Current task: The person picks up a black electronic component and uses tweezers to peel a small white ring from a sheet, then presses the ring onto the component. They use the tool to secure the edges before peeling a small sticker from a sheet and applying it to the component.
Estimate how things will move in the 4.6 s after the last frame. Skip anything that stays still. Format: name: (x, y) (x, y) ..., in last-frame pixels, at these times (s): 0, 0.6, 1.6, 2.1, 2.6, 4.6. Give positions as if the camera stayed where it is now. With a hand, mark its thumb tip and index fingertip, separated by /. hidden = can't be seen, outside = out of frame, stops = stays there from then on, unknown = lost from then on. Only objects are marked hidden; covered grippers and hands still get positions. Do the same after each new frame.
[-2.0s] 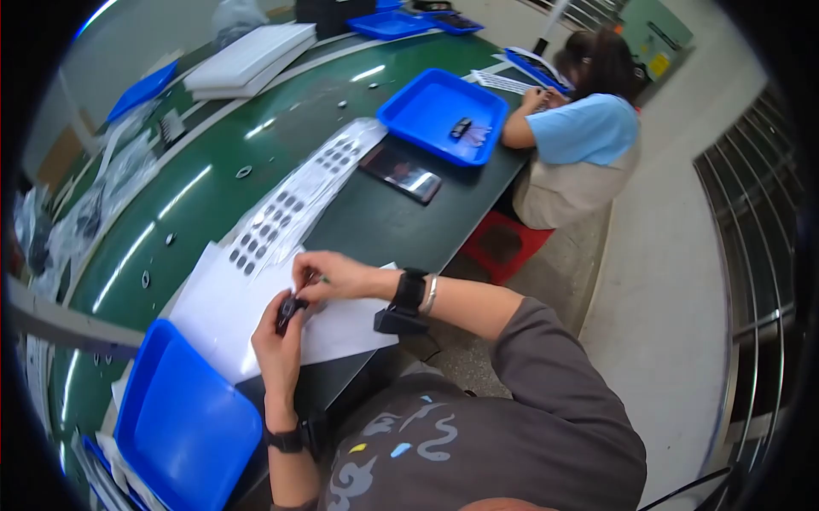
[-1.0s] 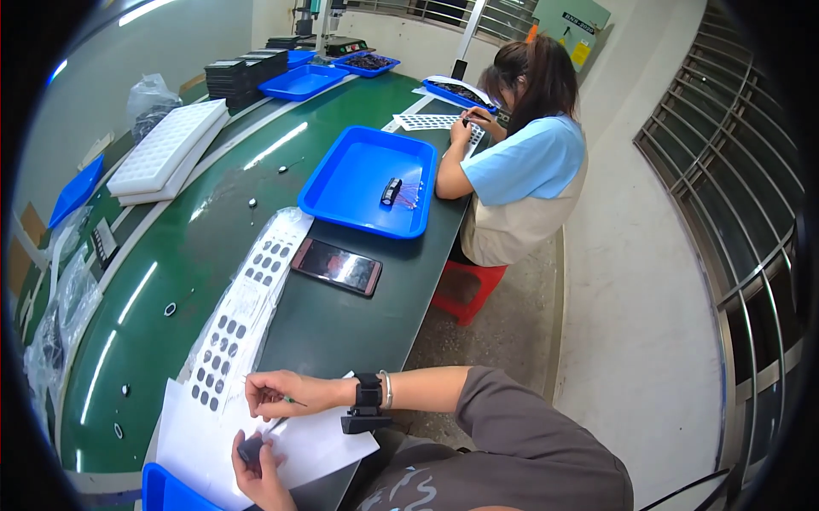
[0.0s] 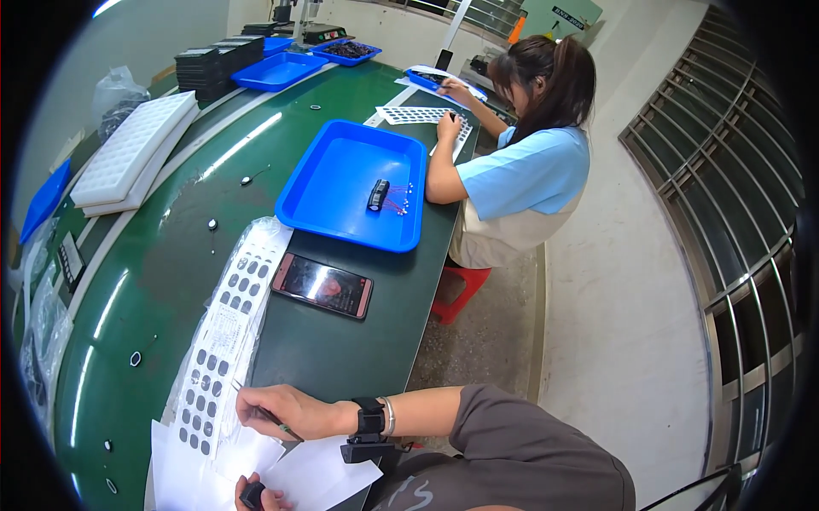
black tweezers with green band: (271, 416) (267, 403) (228, 436) (226, 437) (226, 440) (275, 448)
right hand: (253, 424)/(253, 419) (249, 410)/(249, 403) (224, 448)/(205, 437) (224, 450)/(204, 439) (223, 449)/(201, 439) (266, 458)/(263, 469)

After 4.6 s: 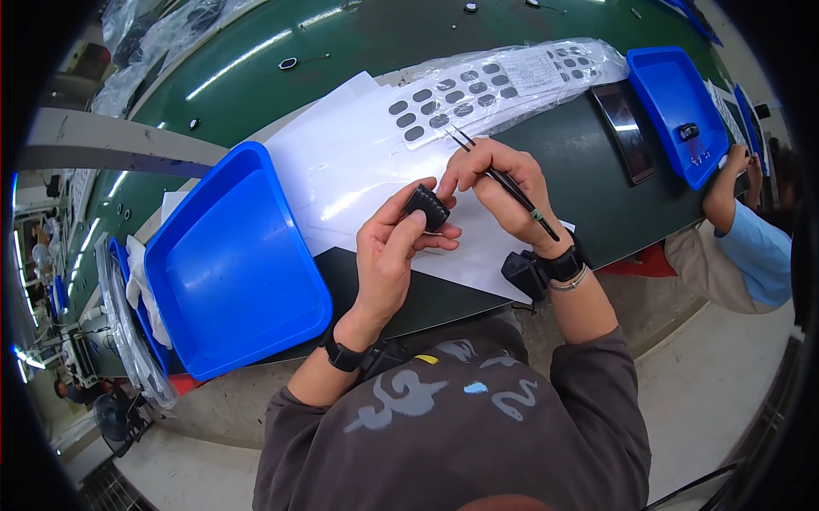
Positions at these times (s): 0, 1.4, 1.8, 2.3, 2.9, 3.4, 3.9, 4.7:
black tweezers with green band: (507, 183) (475, 198) (477, 194) (524, 190) (481, 185) (483, 186) (497, 181) (492, 185)
stack of black wired components: (426, 208) (402, 212) (420, 204) (434, 204) (421, 198) (421, 200) (419, 198) (415, 203)
left hand: (416, 212)/(432, 182) (391, 212)/(393, 184) (408, 209)/(410, 182) (419, 203)/(432, 176) (406, 200)/(419, 177) (411, 203)/(419, 176) (409, 201)/(419, 176) (424, 216)/(410, 178)
right hand: (482, 183)/(469, 188) (456, 201)/(446, 204) (461, 200)/(452, 202) (476, 175)/(466, 166) (438, 207)/(440, 180) (439, 207)/(440, 181) (449, 184)/(448, 168) (448, 183)/(444, 172)

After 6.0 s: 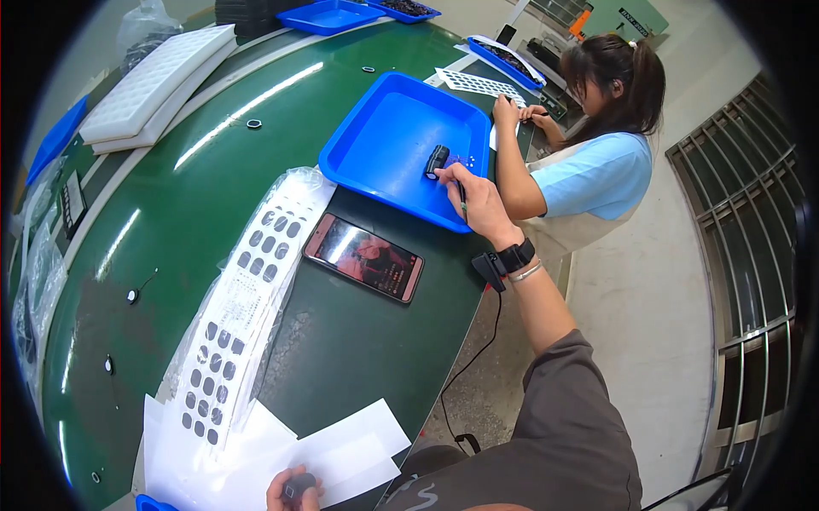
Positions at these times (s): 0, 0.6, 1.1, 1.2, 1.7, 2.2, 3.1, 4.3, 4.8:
black tweezers with green band: (461, 194) (465, 197) (466, 201) (466, 200) (463, 198) (465, 198) (458, 195) (454, 189) (443, 175)
right hand: (452, 187)/(449, 184) (449, 185)/(449, 180) (447, 190)/(445, 184) (447, 189)/(445, 182) (446, 189)/(449, 184) (446, 189)/(449, 180) (447, 191)/(443, 179) (432, 192)/(436, 172) (432, 178)/(440, 166)

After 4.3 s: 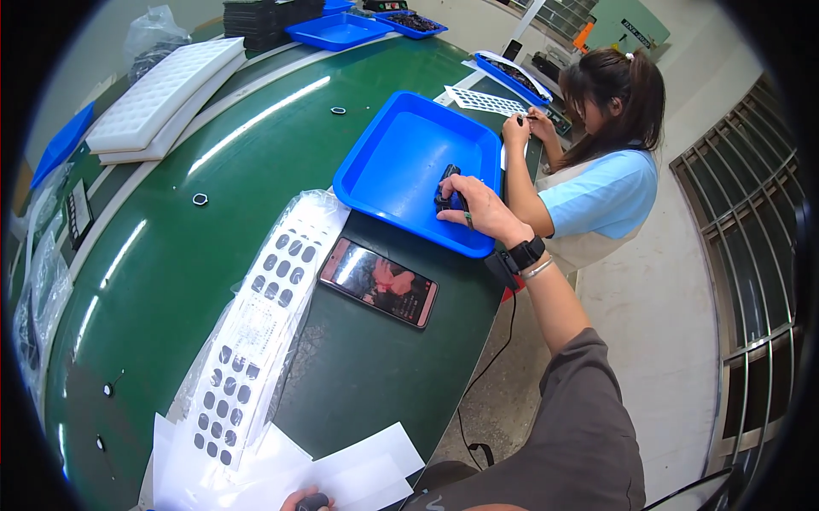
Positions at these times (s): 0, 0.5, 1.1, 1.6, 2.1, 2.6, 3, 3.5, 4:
black tweezers with green band: (466, 211) (454, 196) (474, 181) (390, 400) (344, 493) (344, 490) (339, 497) (359, 468) (352, 472)
stack of black wired components: (312, 503) (311, 504) (299, 495) (267, 496) (271, 498) (282, 499) (280, 494) (289, 502) (298, 504)
short stack of black wired components: (443, 195) (444, 189) (456, 174) (327, 405) (287, 482) (283, 476) (279, 471) (299, 475) (301, 478)
left hand: (320, 508)/(295, 489) (320, 507)/(298, 487) (311, 498)/(285, 477) (281, 501)/(251, 478) (292, 499)/(260, 481) (289, 489)/(255, 478) (292, 489)/(260, 472) (309, 498)/(279, 471) (313, 498)/(255, 467)
right hand: (444, 214)/(449, 193) (444, 200)/(452, 187) (466, 164)/(477, 166) (339, 408)/(354, 408) (302, 494)/(309, 485) (306, 489)/(304, 482) (307, 482)/(305, 482) (316, 463)/(312, 459) (316, 470)/(308, 460)

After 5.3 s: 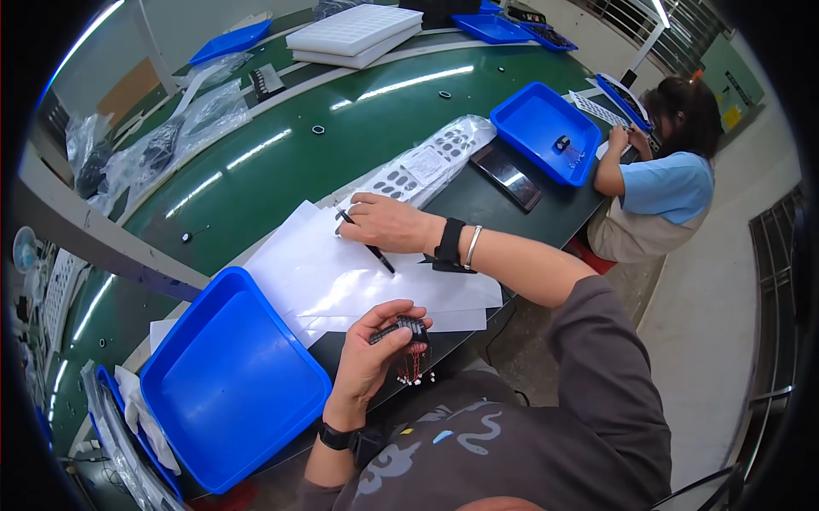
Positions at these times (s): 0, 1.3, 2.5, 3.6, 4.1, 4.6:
black tweezers with green band: (367, 241) (447, 314) (457, 286) (488, 236) (499, 226) (515, 209)
stack of black wired components: (390, 332) (406, 377) (406, 374) (403, 372) (402, 371) (395, 361)
short stack of black wired components: (415, 328) (435, 382) (434, 376) (431, 373) (429, 373) (421, 358)
white sheet of gray oval stickers: (392, 187) (417, 243) (417, 247) (420, 250) (417, 257) (418, 256)
left hand: (410, 332)/(409, 303) (431, 396)/(443, 372) (430, 390)/(441, 367) stops
right hand: (358, 237)/(354, 229) (424, 310)/(430, 310) (428, 273)/(424, 269) (469, 224)/(470, 231) (482, 208)/(486, 217) (501, 193)/(503, 201)

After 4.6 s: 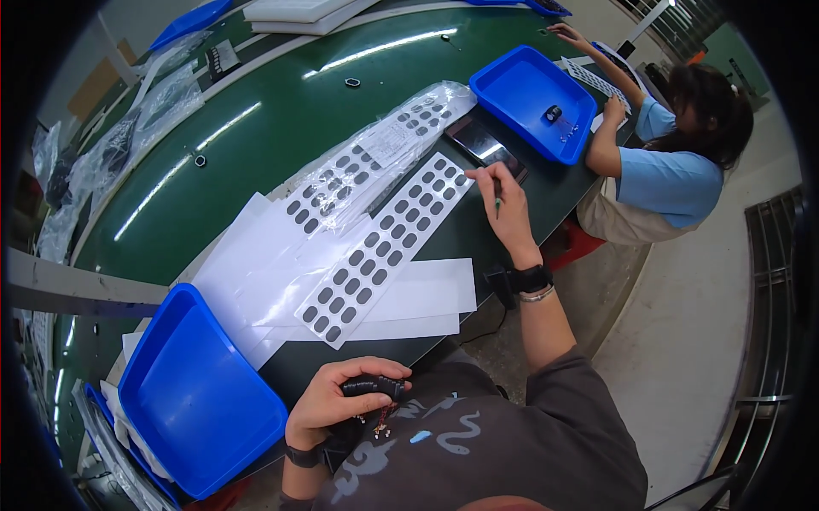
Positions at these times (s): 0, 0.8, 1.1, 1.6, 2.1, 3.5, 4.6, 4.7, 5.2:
black tweezers with green band: (498, 194) (429, 332) (423, 332) (422, 334) (413, 333) (385, 338) (382, 331) (389, 324) (415, 307)
stack of black wired components: (356, 376) (344, 358) (347, 357) (349, 355) (353, 357) (339, 353) (334, 351) (331, 348) (339, 311)
short stack of black wired components: (384, 373) (370, 346) (371, 345) (373, 342) (372, 340) (352, 336) (350, 339) (346, 338) (362, 308)
right hand: (482, 175)/(484, 184) (394, 344)/(400, 335) (390, 342)/(398, 330) (387, 345)/(393, 330) (382, 351)/(389, 333) (356, 344)/(352, 323) (356, 347)/(346, 334) (360, 341)/(350, 329) (384, 306)/(371, 295)

